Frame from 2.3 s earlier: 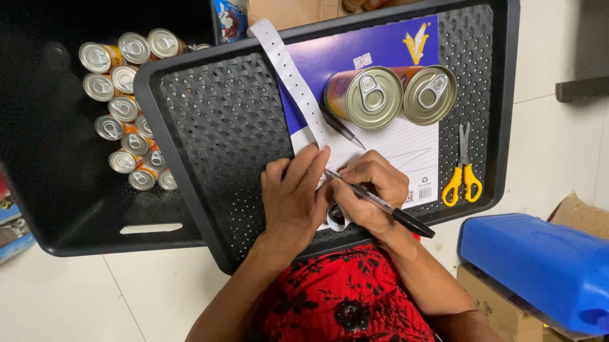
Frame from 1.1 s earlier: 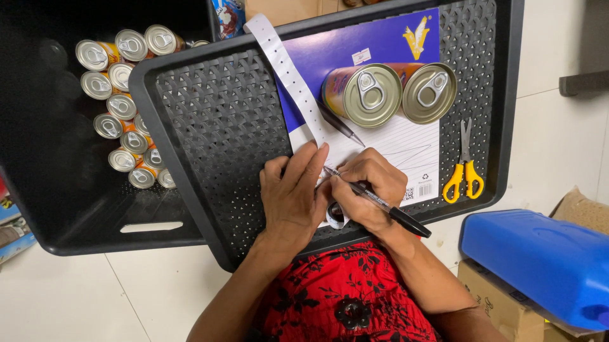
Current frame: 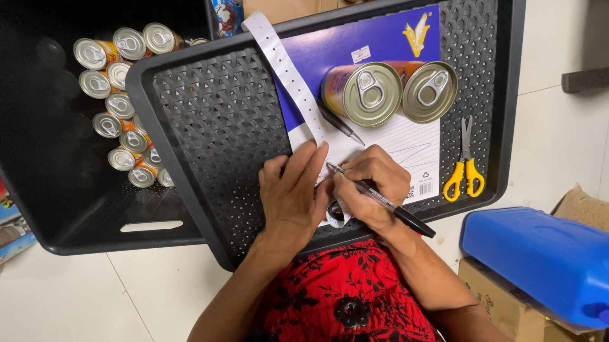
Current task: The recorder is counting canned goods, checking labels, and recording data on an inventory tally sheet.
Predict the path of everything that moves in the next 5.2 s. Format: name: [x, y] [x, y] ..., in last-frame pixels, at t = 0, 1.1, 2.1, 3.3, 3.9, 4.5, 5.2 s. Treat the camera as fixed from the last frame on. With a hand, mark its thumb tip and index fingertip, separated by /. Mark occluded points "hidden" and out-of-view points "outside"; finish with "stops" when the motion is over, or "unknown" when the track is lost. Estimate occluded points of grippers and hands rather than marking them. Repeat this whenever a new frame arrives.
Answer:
black-capped ballpoint pen: [382, 200] [464, 162] [504, 122] stops
yellow pull-tab food can: [363, 94] [363, 94] [363, 94] [363, 94] [359, 76] [347, 120] [350, 128]
white price label strip roll: [313, 128] [343, 123] [383, 137] [377, 131] [473, 234] stops
small white price sticker: hidden hidden hidden hidden [403, 172] [420, 174] [392, 150]
left hand: [328, 181]/[323, 146] [340, 180]/[328, 147] [347, 183]/[343, 144] [346, 177]/[347, 143] [373, 107]/[337, 22] [372, 163]/[355, 80] [377, 177]/[321, 63]
right hand: [337, 176]/[351, 175] [451, 140]/[453, 120] [366, 183]/[368, 161] [357, 176]/[366, 169] [406, 184]/[419, 175] [434, 184]/[433, 176] [405, 162]/[405, 157]

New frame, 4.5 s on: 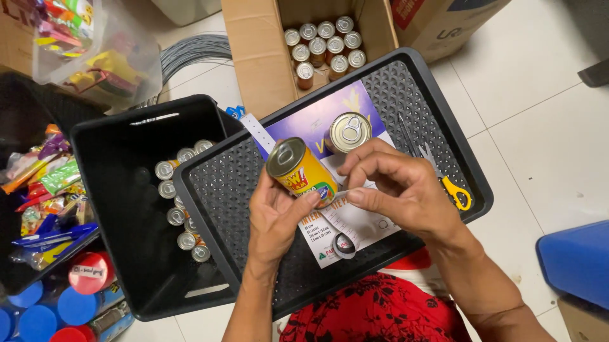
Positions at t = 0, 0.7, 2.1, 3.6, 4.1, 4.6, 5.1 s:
yellow pull-tab food can: [301, 172] [297, 176] [296, 179] [303, 190] [301, 191] [289, 199] [118, 272]
small white price sticker: [342, 194] [313, 182] [309, 183] [314, 182] [312, 183] [298, 191] hidden
left hand: [315, 195]/[293, 147] [313, 203]/[266, 145] [310, 188]/[269, 147] [306, 193]/[278, 153] [301, 192]/[279, 152] [285, 197]/[274, 159] [147, 274]/[103, 238]
right hand: [353, 198]/[353, 193] [322, 188]/[325, 185] [318, 187]/[322, 181] [316, 189]/[318, 166] [314, 192]/[318, 165] [308, 190]/[308, 169] [385, 188]/[367, 150]

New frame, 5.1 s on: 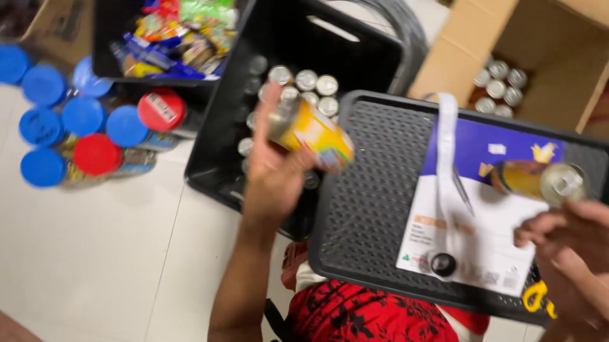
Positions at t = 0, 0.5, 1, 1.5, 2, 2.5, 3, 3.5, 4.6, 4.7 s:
black-capped ballpoint pen: outside outside outside outside outside outside [532, 280] [540, 299] [525, 290] [524, 290]
yellow pull-tab food can: [310, 134] [282, 123] [287, 100] [328, 103] stops
left hand: [313, 154]/[282, 89] [292, 126]/[274, 108] [302, 111]/[281, 89] [309, 103]/[284, 70] [434, 249]/[451, 239] [448, 284]/[479, 258] [447, 282]/[471, 254] [449, 284]/[470, 252] [445, 286]/[456, 253] [444, 286]/[455, 253]
right hand: [560, 257]/[574, 214] [525, 250]/[525, 227] [502, 270]/[503, 244] [549, 265]/[554, 257] [598, 264]/outside outside/[607, 259] [488, 270]/[494, 257] [484, 266]/[495, 269] [468, 252]/[480, 261] [467, 252]/[479, 261]

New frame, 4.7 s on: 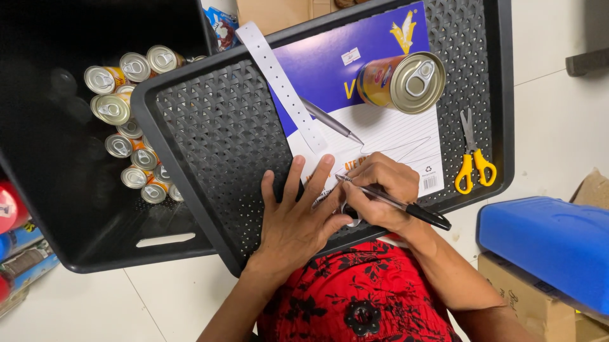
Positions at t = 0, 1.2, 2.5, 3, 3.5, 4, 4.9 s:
black-capped ballpoint pen: [394, 201] [397, 199] [400, 202] [398, 200] [437, 205] [452, 118] [450, 116]
white price label strip roll: [308, 133] [308, 134] [308, 134] [307, 134] [309, 130] [323, 133] [325, 138]
left hand: [348, 221]/[341, 184] [348, 219]/[342, 183] [349, 219]/[343, 181] [348, 218]/[343, 181] [351, 220]/[350, 180] [334, 195]/[318, 166] [351, 192]/[344, 161]
right hand: [345, 181]/[358, 184] [348, 181]/[361, 184] [351, 179]/[363, 184] [349, 179]/[362, 182] [394, 165]/[404, 164] [465, 112]/[449, 83] [362, 183]/[361, 162]

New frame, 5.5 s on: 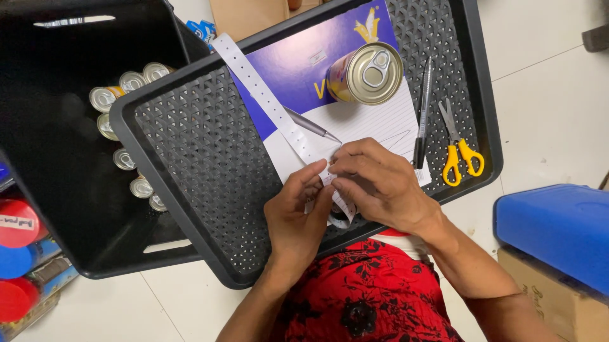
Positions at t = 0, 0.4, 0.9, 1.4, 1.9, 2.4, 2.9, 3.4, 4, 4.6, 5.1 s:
yellow pull-tab food can: [366, 74] [366, 74] [366, 74] [361, 75] [355, 105] [342, 111] [337, 117] [330, 125] [334, 141] [339, 145] [342, 151]
white price label strip roll: [299, 143] [297, 142] [291, 136] [338, 197] stops
small white price sticker: hidden hidden [343, 173] [406, 128] [388, 120] [363, 122] [355, 126] [349, 130] [350, 137] [344, 143] [352, 148]
left hand: [330, 190]/[324, 164] [328, 188]/[321, 162] [331, 189]/[314, 158] [371, 101]/[342, 34] [373, 141]/[326, 46] [360, 145]/[309, 48] [357, 144]/[308, 57] [346, 133]/[304, 66] [340, 140]/[313, 75] [318, 149]/[307, 80] [324, 159]/[310, 82]
right hand: [336, 183]/[335, 168] [335, 181]/[336, 170] [352, 176]/[355, 170] [412, 134]/[421, 124] [401, 129]/[402, 122] [377, 128]/[382, 128] [367, 128]/[374, 127] [360, 134]/[371, 129] [363, 138]/[366, 111] [347, 151]/[347, 123] [364, 155]/[357, 127]

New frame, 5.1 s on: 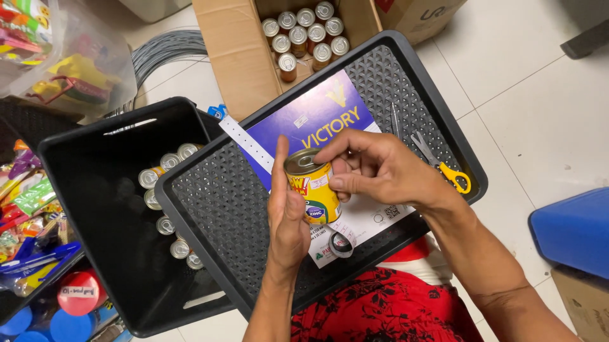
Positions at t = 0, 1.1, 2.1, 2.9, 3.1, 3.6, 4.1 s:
yellow pull-tab food can: [313, 186] [286, 204] [110, 282] [141, 160] [150, 158] [145, 159] [145, 159]
left hand: [290, 194]/[284, 140] [294, 187]/[280, 153] [138, 255]/[117, 257] [161, 159]/[136, 154] [168, 163]/[146, 155] [157, 176]/[128, 168] [220, 216]/[192, 203]
right hand: [330, 186]/[321, 166] [318, 185]/[310, 168] [398, 115]/[390, 112] [405, 147]/[398, 139] [390, 152]/[385, 144] [391, 155]/[385, 155] [414, 150]/[410, 166]

